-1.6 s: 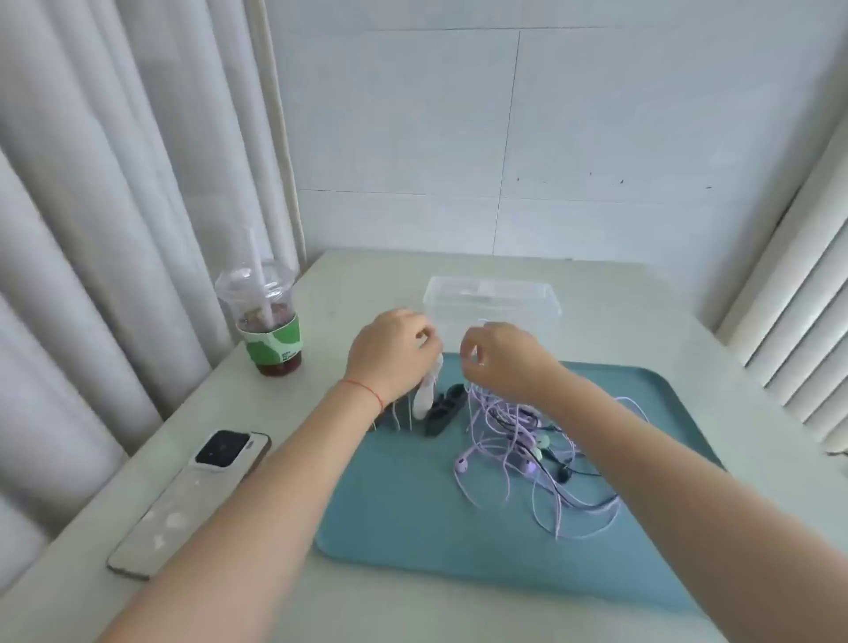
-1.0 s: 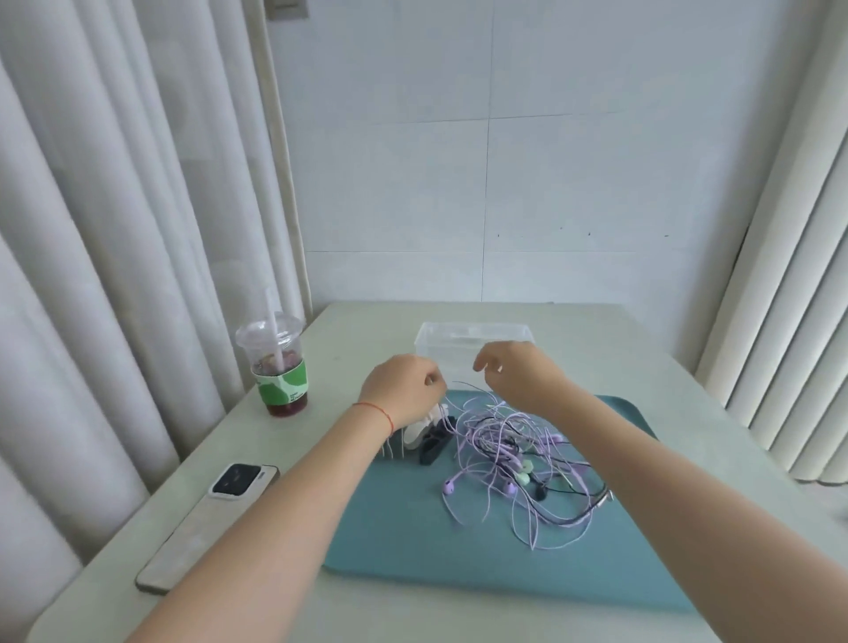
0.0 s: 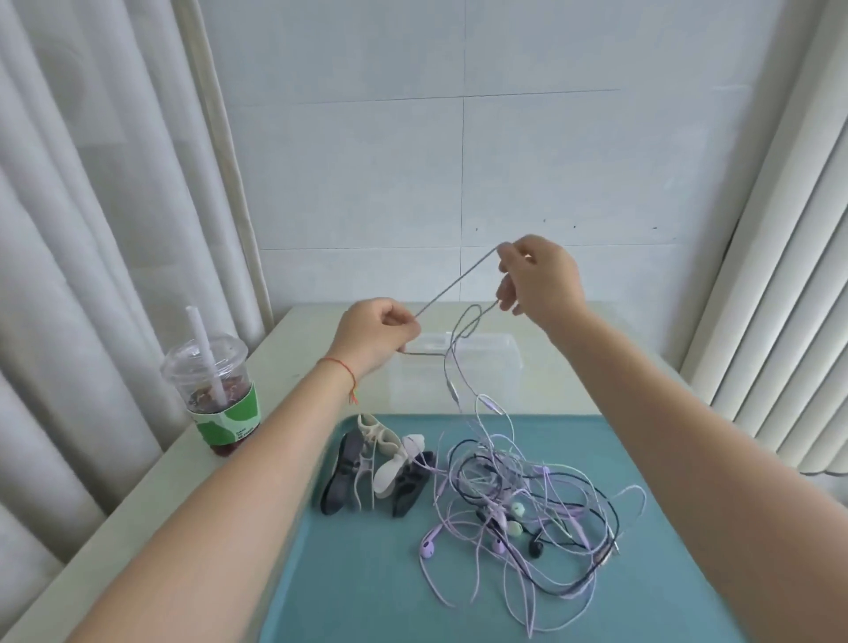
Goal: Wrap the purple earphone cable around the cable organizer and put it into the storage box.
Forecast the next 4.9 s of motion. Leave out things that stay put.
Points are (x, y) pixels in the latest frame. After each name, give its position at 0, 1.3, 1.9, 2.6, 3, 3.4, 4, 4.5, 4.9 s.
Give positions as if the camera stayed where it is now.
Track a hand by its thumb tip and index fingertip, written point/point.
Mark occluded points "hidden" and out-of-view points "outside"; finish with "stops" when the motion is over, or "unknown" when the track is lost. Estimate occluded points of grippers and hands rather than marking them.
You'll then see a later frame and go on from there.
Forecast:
purple earphone cable: (464, 312) (459, 344) (460, 352) (455, 333) (442, 397) (454, 335) (421, 350) (459, 352) (473, 362)
left hand: (415, 326)/(412, 326) (435, 370)/(433, 374) (436, 355)/(435, 347) (411, 402)/(403, 408) (389, 327)/(402, 344) (366, 344)/(381, 350) (301, 334)/(305, 333) (462, 354)/(465, 362) (447, 349)/(458, 364)
right hand: (508, 251)/(504, 274) (479, 305)/(463, 320) (461, 309)/(445, 322) (484, 296)/(467, 298) (465, 372)/(475, 405) (507, 315)/(505, 303) (484, 356)/(475, 366) (448, 306)/(445, 329) (484, 308)/(481, 302)

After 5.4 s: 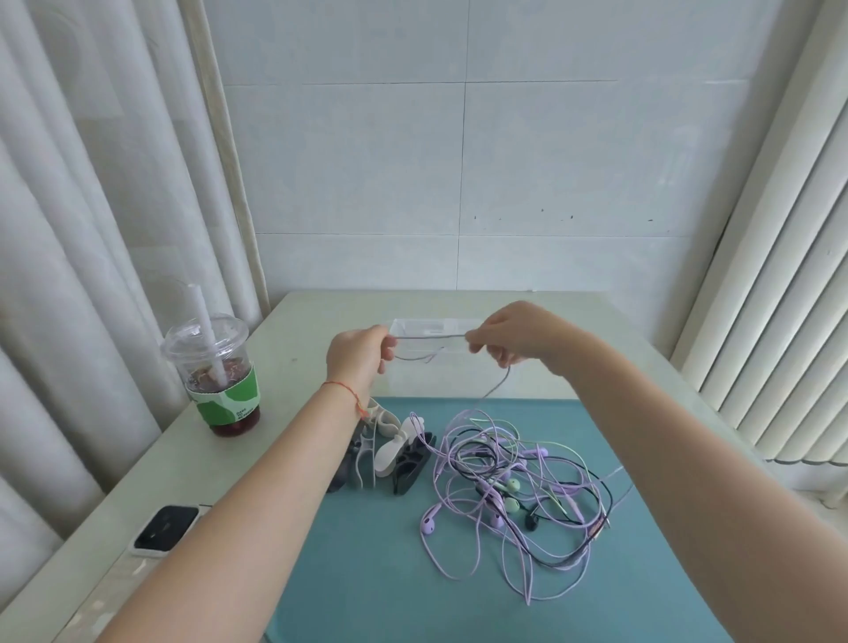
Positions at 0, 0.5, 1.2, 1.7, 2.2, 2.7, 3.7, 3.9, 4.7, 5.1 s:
purple earphone cable: (444, 339) (454, 363) (445, 334) (468, 286) (472, 330) (437, 348) (476, 318) (481, 320) (459, 327) (474, 356)
tangle of purple, green and black earphones: (514, 497) (514, 497) (514, 497) (510, 488) (512, 487) (510, 484) (516, 476) (518, 473) (501, 484) (501, 484)
left hand: (388, 333)/(396, 345) (462, 322)/(467, 325) (450, 341)/(445, 352) (480, 391)/(475, 376) (486, 353)/(501, 364) (415, 311)/(428, 314) (505, 382)/(500, 375) (499, 377)/(497, 381) (452, 362)/(467, 351) (434, 338)/(432, 382)
right hand: (469, 340)/(473, 354) (454, 324)/(450, 336) (454, 323)/(449, 334) (503, 261)/(491, 268) (492, 310)/(481, 308) (451, 366)/(448, 376) (502, 316)/(499, 323) (514, 318)/(510, 325) (479, 306)/(473, 310) (520, 344)/(519, 357)

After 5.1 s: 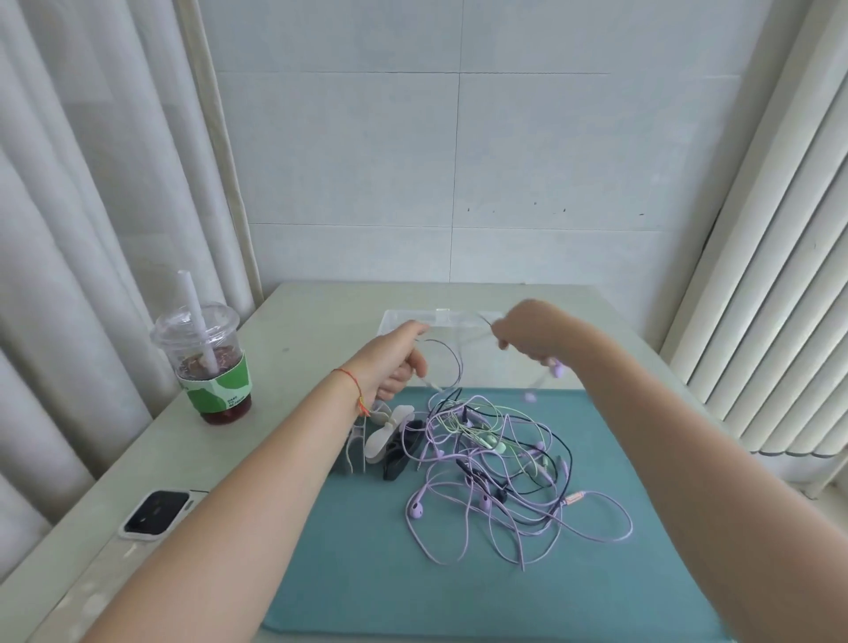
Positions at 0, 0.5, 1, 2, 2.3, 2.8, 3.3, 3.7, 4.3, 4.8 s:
purple earphone cable: (464, 345) (451, 359) (459, 320) (448, 331) (470, 325) (464, 329) (444, 358) (475, 325) (436, 344) (414, 339)
left hand: (425, 327)/(422, 370) (442, 324)/(439, 349) (413, 340)/(408, 360) (422, 339)/(423, 344) (431, 335)/(436, 349) (438, 334)/(442, 355) (441, 331)/(444, 348) (438, 338)/(443, 363) (431, 312)/(449, 324) (410, 304)/(429, 294)
right hand: (509, 333)/(509, 346) (469, 328)/(443, 309) (506, 298)/(493, 305) (474, 320)/(473, 327) (517, 328)/(508, 315) (496, 320)/(481, 319) (445, 340)/(438, 336) (518, 302)/(511, 306) (445, 339)/(429, 349) (429, 370)/(411, 387)

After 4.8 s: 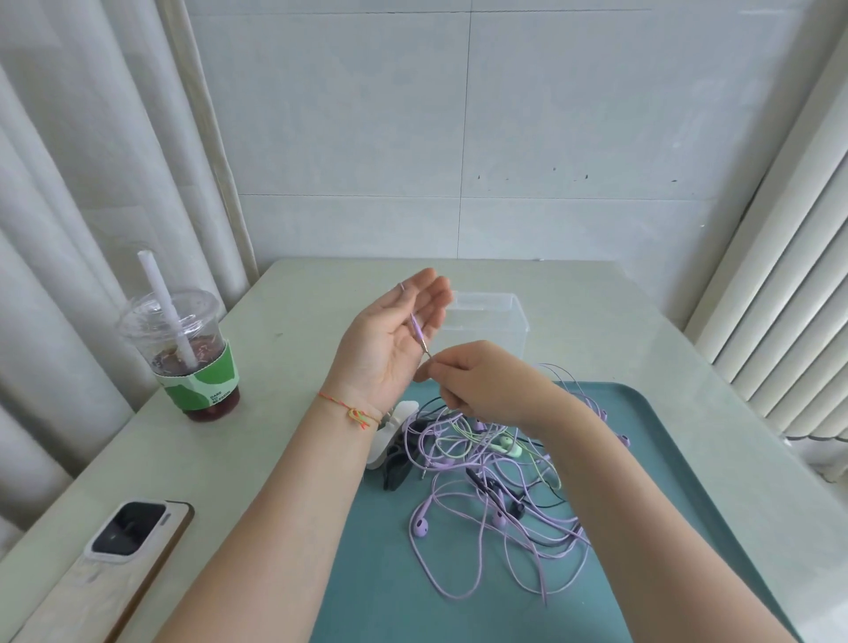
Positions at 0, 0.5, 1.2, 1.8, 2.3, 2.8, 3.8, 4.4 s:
purple earphone cable: (419, 331) (421, 334) (467, 346) (422, 328) (453, 338) (471, 340) (446, 334) (455, 339)
left hand: (414, 290)/(437, 278) (419, 290)/(436, 273) (469, 339)/(488, 370) (408, 285)/(433, 277) (443, 323)/(458, 350) (470, 335)/(480, 352) (445, 310)/(451, 334) (444, 314)/(434, 339)
right hand: (436, 367)/(416, 386) (430, 363)/(428, 389) (482, 321)/(483, 328) (444, 363)/(435, 377) (464, 327)/(465, 342) (478, 303)/(483, 313) (463, 327)/(465, 339) (473, 308)/(469, 328)

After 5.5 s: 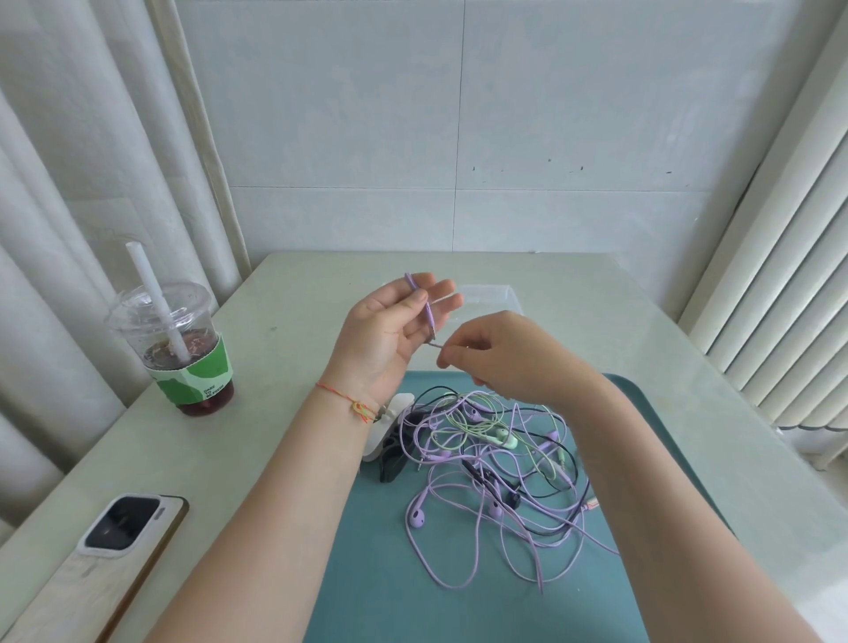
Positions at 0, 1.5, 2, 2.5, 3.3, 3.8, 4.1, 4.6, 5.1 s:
purple earphone cable: (428, 316) (434, 319) (446, 329) (459, 340) (455, 344) (452, 336) (430, 315) (443, 338) (455, 336)
left hand: (427, 299)/(437, 284) (427, 283)/(451, 277) (453, 310)/(471, 314) (455, 333)/(472, 357) (449, 319)/(460, 338) (444, 306)/(451, 317) (417, 274)/(439, 269) (453, 320)/(466, 336) (445, 298)/(467, 306)
right hand: (448, 348)/(438, 362) (457, 342)/(454, 365) (457, 359)/(455, 372) (472, 324)/(468, 339) (483, 308)/(466, 308) (485, 306)/(462, 305) (458, 326)/(458, 360) (464, 330)/(466, 348) (475, 323)/(464, 335)

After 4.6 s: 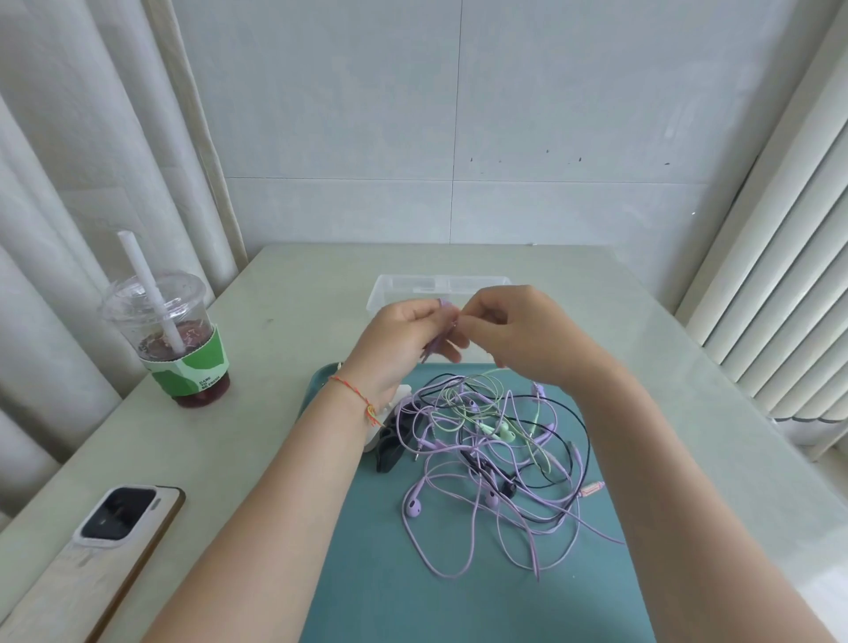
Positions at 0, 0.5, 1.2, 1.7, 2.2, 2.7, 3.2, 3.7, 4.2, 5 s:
purple earphone cable: (440, 329) (452, 326) (428, 308) (439, 318) (435, 323) (424, 324) (451, 341) (451, 341) (419, 349) (417, 350)
left hand: (450, 311)/(463, 326) (442, 288)/(464, 295) (429, 281)/(449, 293) (442, 289)/(461, 298) (435, 293)/(455, 305) (410, 289)/(423, 321) (446, 300)/(460, 365) (429, 282)/(435, 339) (389, 288)/(400, 310) (365, 368)/(382, 367)
right hand: (461, 320)/(463, 339) (472, 313)/(461, 326) (457, 340)/(435, 343) (489, 353)/(460, 350) (457, 346)/(441, 343) (446, 336)/(429, 337) (446, 333)/(455, 329) (430, 353)/(431, 344) (427, 324)/(424, 326) (423, 327)/(418, 328)

